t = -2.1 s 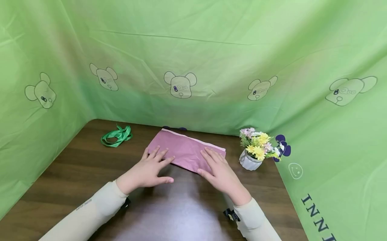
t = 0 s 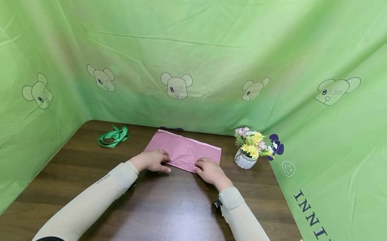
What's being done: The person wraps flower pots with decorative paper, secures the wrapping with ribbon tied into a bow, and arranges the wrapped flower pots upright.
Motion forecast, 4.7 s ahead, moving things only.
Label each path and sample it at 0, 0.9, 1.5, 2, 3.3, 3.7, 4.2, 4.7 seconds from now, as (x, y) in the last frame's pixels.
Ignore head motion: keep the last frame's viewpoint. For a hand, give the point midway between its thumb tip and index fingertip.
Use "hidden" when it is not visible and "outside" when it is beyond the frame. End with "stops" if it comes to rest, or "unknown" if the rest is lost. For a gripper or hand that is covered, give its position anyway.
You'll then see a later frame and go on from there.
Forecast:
pink wrapping paper: (183, 152) (184, 156) (185, 160) (185, 163) (181, 175) (181, 177) stops
left hand: (173, 167) (171, 169) (171, 166) (174, 169) (171, 172) (171, 173) (172, 178) (173, 178)
right hand: (198, 167) (196, 176) (194, 182) (191, 188) (188, 178) (188, 181) stops

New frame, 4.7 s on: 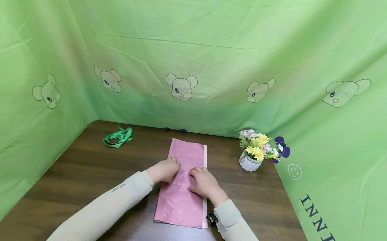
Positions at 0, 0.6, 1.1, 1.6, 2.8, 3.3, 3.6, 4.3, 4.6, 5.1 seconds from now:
left hand: (176, 179) (177, 177) (177, 178) (177, 177) (206, 177) (203, 176) (202, 176) (206, 177) (202, 176) (200, 172)
right hand: (192, 183) (193, 183) (206, 175) (210, 177) stops

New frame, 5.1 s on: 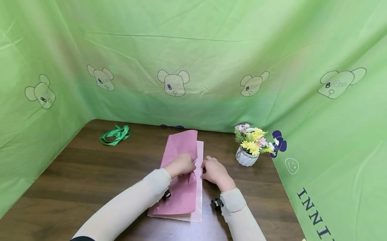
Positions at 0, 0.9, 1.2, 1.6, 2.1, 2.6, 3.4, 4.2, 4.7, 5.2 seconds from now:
pink wrapping paper: (181, 176) (178, 176) (176, 175) (170, 174) (162, 173) (157, 173) stops
left hand: (195, 169) (174, 156) (163, 156) (151, 154) (138, 150) (126, 153) (122, 160) (122, 166) stops

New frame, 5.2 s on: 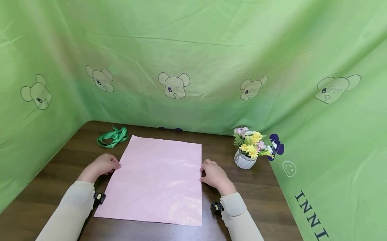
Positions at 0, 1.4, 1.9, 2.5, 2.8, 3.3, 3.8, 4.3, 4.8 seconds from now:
pink wrapping paper: (157, 177) (158, 177) (163, 177) (168, 176) (172, 176) (174, 176) (176, 176) stops
left hand: (120, 167) (120, 169) (124, 167) (132, 173) (137, 173) (139, 173) (142, 172) stops
right hand: (204, 177) (204, 177) (208, 176) (205, 176) (209, 175) (211, 175) (215, 175) stops

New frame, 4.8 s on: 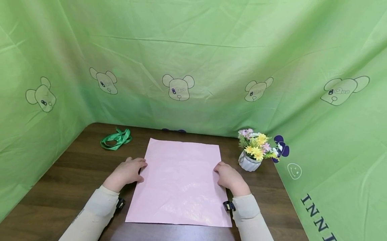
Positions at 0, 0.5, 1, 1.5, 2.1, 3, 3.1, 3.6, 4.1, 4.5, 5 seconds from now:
right hand: (221, 177) (222, 179) (223, 178) (224, 178) (239, 173) (264, 165) (262, 163) (258, 155) (257, 155) (258, 155) (259, 151)

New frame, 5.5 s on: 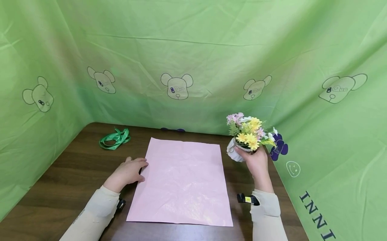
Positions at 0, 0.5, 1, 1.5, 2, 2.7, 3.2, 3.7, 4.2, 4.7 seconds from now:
white pot of flowers: (244, 139) (222, 140) (203, 146) (195, 152) (191, 156) stops
left hand: (149, 174) (149, 174) (149, 173) (148, 174) (149, 175) (158, 172) (175, 168) (186, 168) (192, 170) (190, 166)
right hand: (248, 144) (225, 147) (207, 154) (198, 159) (194, 163) stops

